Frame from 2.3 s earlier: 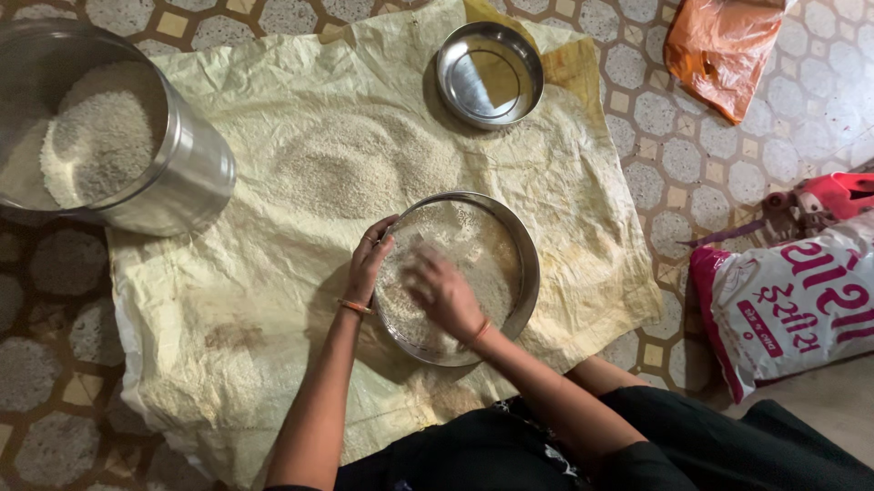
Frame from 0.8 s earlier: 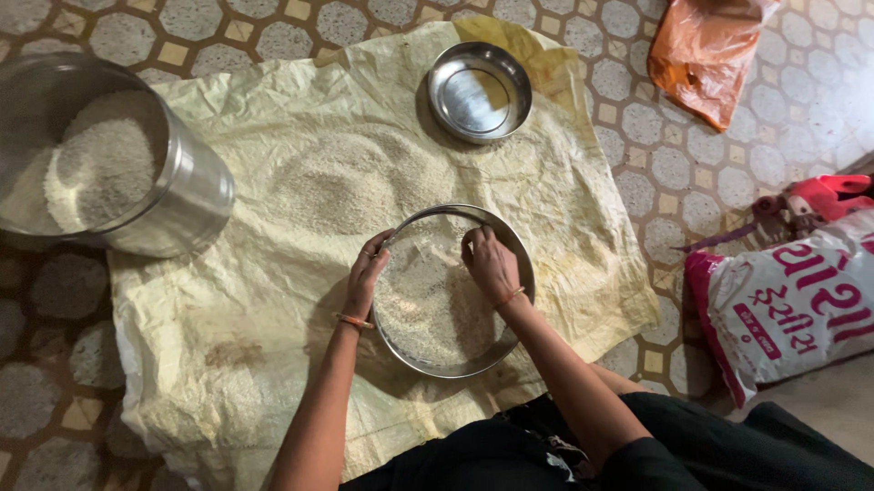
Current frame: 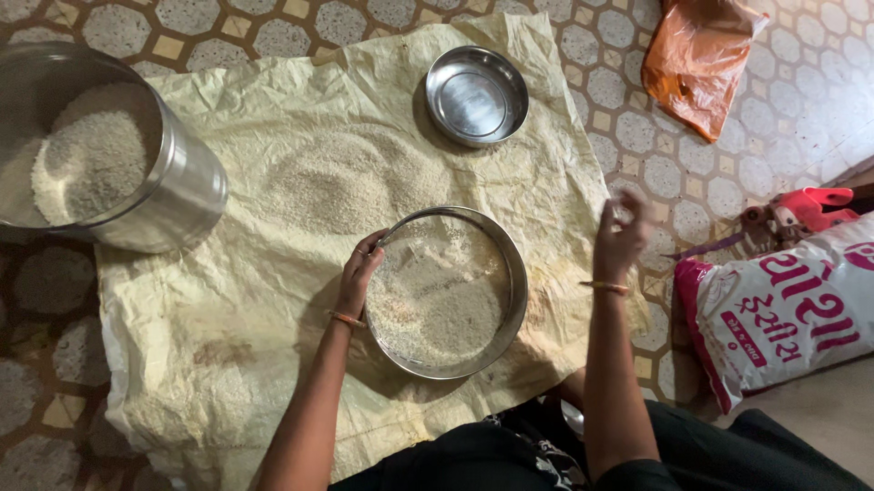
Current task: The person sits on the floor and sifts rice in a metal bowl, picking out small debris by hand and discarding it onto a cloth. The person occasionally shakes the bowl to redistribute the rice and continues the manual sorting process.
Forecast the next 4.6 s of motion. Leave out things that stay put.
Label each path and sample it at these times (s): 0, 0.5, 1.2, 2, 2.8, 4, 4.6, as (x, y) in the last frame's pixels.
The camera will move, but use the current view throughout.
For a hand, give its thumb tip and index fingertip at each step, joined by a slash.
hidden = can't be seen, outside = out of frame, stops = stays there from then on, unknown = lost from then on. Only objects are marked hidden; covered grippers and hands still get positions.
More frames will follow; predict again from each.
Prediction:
right hand: (611, 200)/(617, 191) (480, 253)/(482, 251) (477, 252)/(482, 250) (524, 213)/(521, 204) (433, 266)/(404, 242) (441, 267)/(412, 240) (438, 258)/(414, 233)

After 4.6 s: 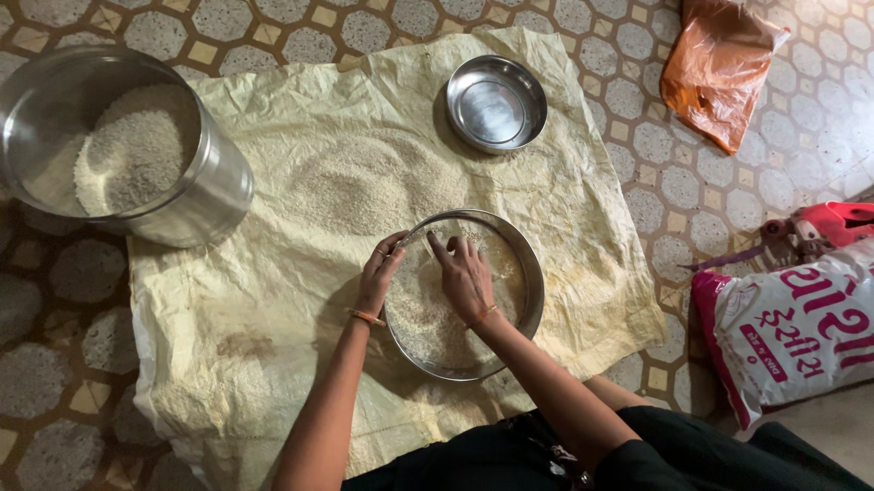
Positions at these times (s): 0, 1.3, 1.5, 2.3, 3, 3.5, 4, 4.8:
right hand: (456, 259)/(433, 234) (432, 236)/(439, 234) (447, 249)/(450, 247) (459, 279)/(443, 269) (406, 285)/(409, 244) (444, 284)/(446, 283) (449, 281)/(447, 275) (490, 265)/(481, 257)

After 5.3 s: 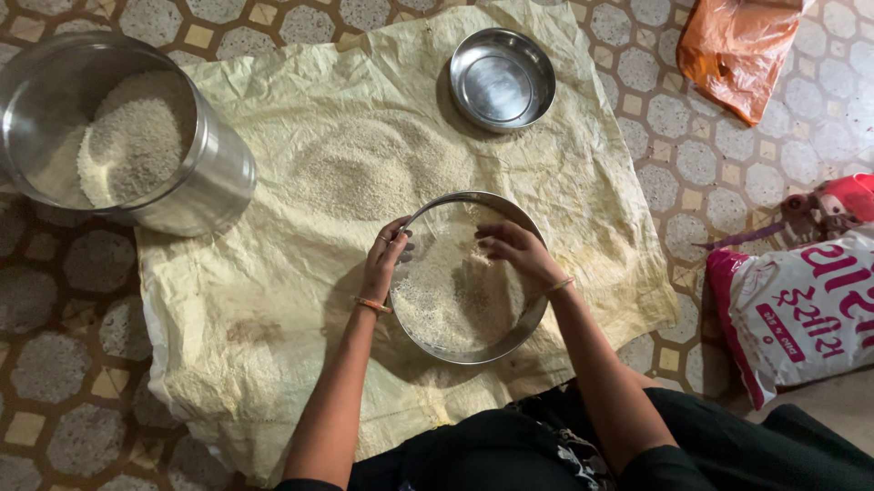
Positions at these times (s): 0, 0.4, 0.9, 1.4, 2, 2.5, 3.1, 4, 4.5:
right hand: (489, 248)/(478, 238) (499, 264)/(493, 261) (451, 279)/(437, 272) (432, 279)/(420, 255) (438, 277)/(428, 268) (460, 260)/(454, 249) (508, 240)/(507, 236) (496, 250)/(500, 247) (611, 198)/(624, 192)

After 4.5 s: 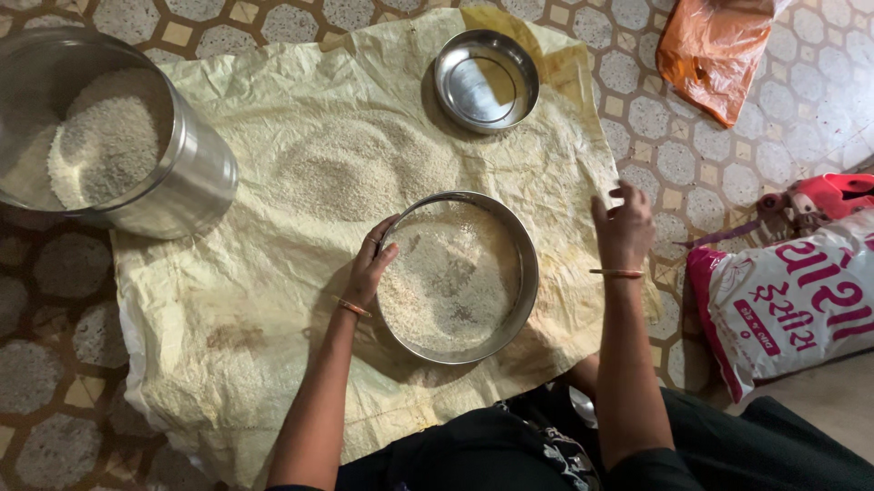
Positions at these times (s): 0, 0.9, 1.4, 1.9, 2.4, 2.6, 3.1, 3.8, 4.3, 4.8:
right hand: (594, 197)/(606, 191) (472, 249)/(471, 247) (412, 290)/(406, 267) (523, 231)/(525, 226) (475, 202)/(473, 192) (428, 252)/(428, 246) (393, 263)/(395, 252) (564, 192)/(574, 181) (467, 230)/(476, 209) (449, 234)/(462, 206)

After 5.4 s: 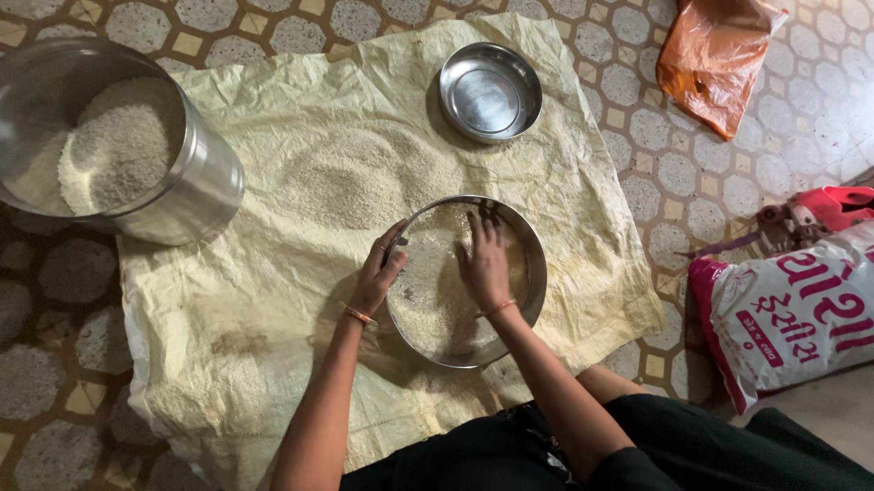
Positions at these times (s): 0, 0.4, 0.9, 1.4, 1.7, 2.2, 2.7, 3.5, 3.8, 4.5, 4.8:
right hand: (456, 242)/(467, 212) (414, 279)/(413, 274) (420, 294)/(415, 280) (475, 246)/(474, 235) (475, 236)/(472, 221) (521, 231)/(527, 219) (498, 202)/(498, 189) (480, 243)/(478, 238) (474, 248)/(473, 243) stops

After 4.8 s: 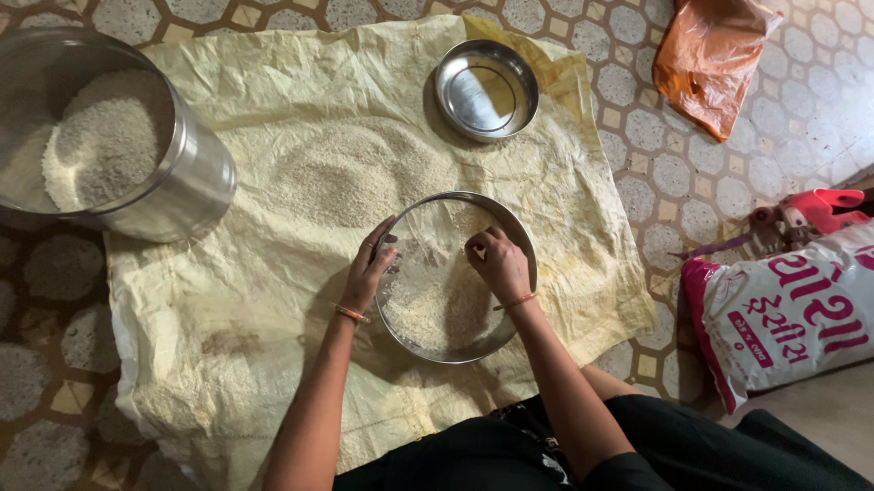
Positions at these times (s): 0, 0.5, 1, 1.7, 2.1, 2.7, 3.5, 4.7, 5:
right hand: (471, 249)/(472, 247) (472, 250)/(471, 247) (469, 252)/(475, 249) (489, 235)/(491, 240) (469, 240)/(478, 242) (435, 225)/(440, 224) (518, 241)/(518, 239) (391, 268)/(394, 245) (410, 282)/(415, 278)

